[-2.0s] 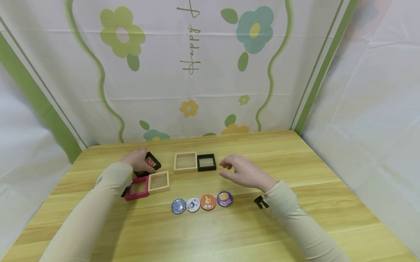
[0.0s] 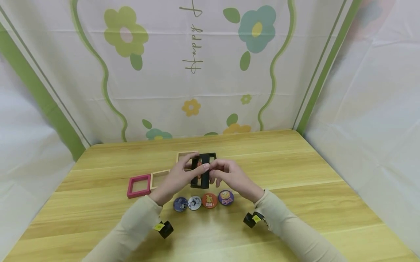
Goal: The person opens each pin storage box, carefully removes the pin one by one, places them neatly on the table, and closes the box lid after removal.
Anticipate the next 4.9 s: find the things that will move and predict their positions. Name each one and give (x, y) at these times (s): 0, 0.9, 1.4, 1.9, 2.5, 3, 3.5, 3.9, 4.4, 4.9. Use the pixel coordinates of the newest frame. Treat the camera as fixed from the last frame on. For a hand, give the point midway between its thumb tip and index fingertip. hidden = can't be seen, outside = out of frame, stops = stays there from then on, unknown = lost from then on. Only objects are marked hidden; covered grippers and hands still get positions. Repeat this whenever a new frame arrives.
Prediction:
red round pin with paw print: (199, 166) (203, 172) (202, 172) (200, 172) (200, 173) (198, 173) (196, 174) (194, 173) (194, 171) (196, 169)
left hand: (203, 160) (206, 167) (205, 167) (204, 168) (204, 168) (203, 168) (200, 170) (196, 169) (193, 164) (186, 154)

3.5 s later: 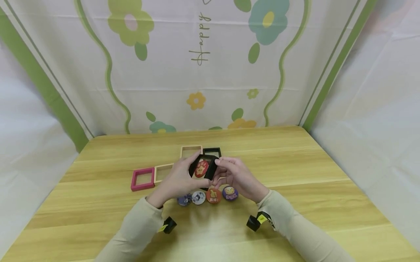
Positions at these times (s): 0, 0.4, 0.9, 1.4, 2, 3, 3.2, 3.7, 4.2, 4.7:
black hinged pin box: (203, 170) (202, 169) (201, 170) (200, 165) (197, 162) (202, 168) (204, 170) (206, 173) stops
red round pin with paw print: (201, 169) (200, 168) (200, 166) (201, 164) (201, 165) (205, 171) (207, 173) (208, 176) stops
left hand: (206, 165) (201, 164) (199, 159) (192, 148) (185, 144) (193, 150) (196, 152) (199, 153) stops
right hand: (213, 168) (211, 169) (212, 171) (215, 170) (215, 170) (213, 169) (210, 172) (209, 177) stops

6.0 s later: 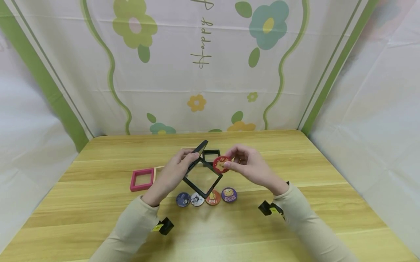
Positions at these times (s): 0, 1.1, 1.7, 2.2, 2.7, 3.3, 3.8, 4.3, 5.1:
black hinged pin box: (201, 172) (199, 170) (200, 170) (190, 161) (167, 143) (160, 145) (161, 146) (162, 149) (163, 151)
red round pin with paw print: (222, 164) (246, 193) stops
left hand: (197, 153) (194, 151) (194, 150) (184, 142) (159, 125) (157, 128) (155, 130) (153, 135) (154, 139)
right hand: (225, 164) (246, 192) (245, 192) (245, 185) (243, 180) stops

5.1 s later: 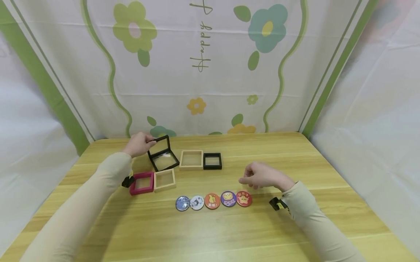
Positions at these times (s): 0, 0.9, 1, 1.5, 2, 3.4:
black hinged pin box: (163, 154) (164, 160) (164, 159) (165, 158) (169, 157) (170, 159)
left hand: (154, 142) (159, 154) (160, 157) (161, 167) (160, 167) (163, 169)

